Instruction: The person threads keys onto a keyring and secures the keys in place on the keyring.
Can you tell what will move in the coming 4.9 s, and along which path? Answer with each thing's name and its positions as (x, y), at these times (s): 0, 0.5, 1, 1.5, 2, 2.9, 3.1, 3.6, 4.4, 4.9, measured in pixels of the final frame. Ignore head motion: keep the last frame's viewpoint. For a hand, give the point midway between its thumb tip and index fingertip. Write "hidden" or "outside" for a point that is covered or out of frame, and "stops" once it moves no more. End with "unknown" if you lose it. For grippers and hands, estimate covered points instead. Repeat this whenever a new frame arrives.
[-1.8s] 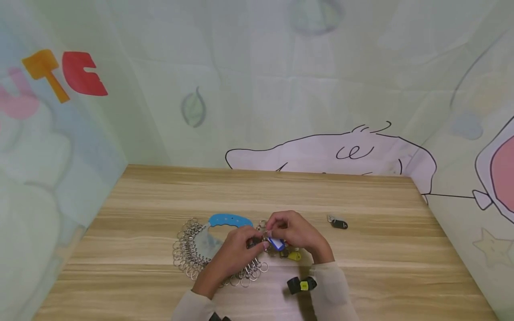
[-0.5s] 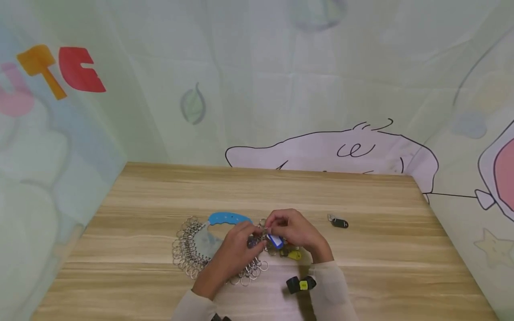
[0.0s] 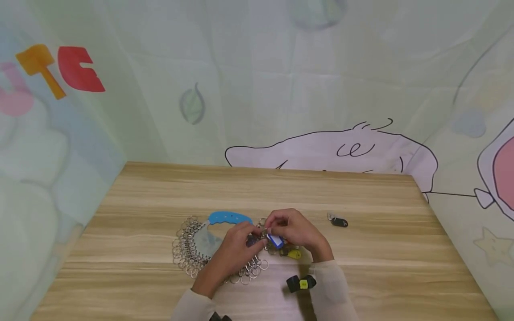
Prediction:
key with blue tag: (275, 241) (276, 243) (276, 242) (275, 242) (275, 243) (277, 243) (277, 243) (278, 244) (277, 245) (285, 251)
right hand: (258, 228) (259, 231) (257, 230) (257, 230) (258, 231) (259, 232) (260, 232) (260, 233) (259, 234) (266, 240)

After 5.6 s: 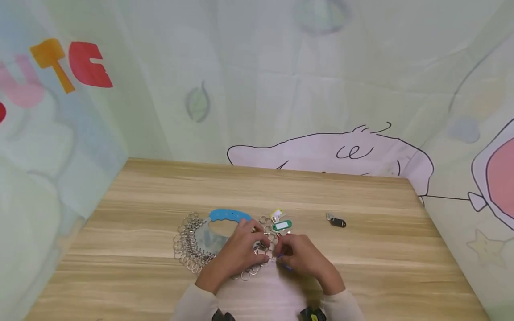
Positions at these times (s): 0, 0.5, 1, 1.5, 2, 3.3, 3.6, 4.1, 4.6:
right hand: (269, 256) (271, 255) (271, 256) (302, 217) (316, 200) (318, 202) (318, 201) (321, 202) (324, 215)

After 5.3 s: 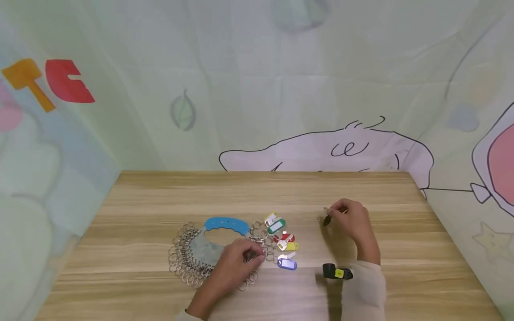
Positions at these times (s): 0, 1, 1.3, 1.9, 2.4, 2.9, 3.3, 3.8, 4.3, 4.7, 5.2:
key with black tag: (327, 218) (328, 224) (326, 216) (316, 219) (313, 212) (319, 218) (320, 217) (318, 215) (315, 210) (304, 213) (306, 214)
right hand: (319, 210) (317, 216) (316, 210) (309, 211) (310, 206) (311, 208) (311, 208) (307, 206) (303, 200) (291, 204) (291, 205)

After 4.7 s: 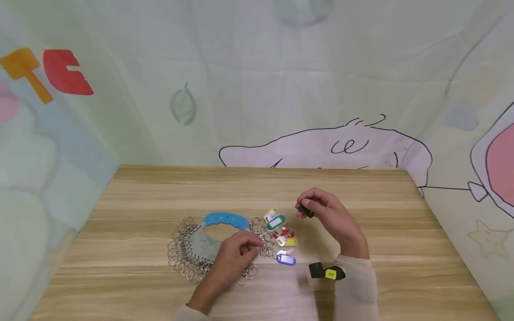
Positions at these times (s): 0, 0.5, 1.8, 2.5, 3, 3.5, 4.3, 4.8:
key with black tag: (304, 210) (306, 210) (276, 241) (270, 246) stops
right hand: (291, 200) (291, 202) (259, 231) (254, 237) stops

